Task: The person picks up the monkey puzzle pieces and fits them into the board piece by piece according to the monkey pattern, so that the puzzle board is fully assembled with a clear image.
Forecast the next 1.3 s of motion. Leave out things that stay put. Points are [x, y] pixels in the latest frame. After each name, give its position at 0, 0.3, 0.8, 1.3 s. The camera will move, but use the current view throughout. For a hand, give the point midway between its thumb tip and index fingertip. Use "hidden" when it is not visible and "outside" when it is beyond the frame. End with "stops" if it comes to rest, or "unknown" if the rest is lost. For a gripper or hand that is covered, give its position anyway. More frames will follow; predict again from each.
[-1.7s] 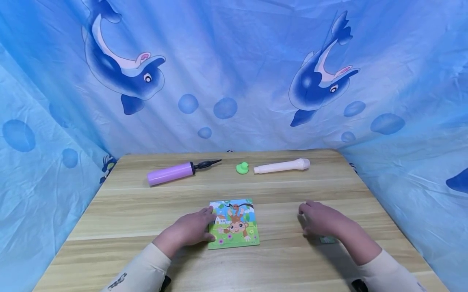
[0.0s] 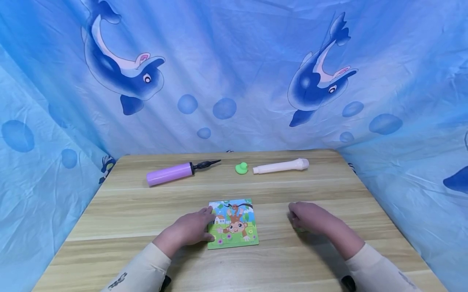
small monkey puzzle piece: [282, 228] [267, 224] [245, 232] [246, 233]
right hand: [291, 223] [261, 223] [239, 232] [239, 237]

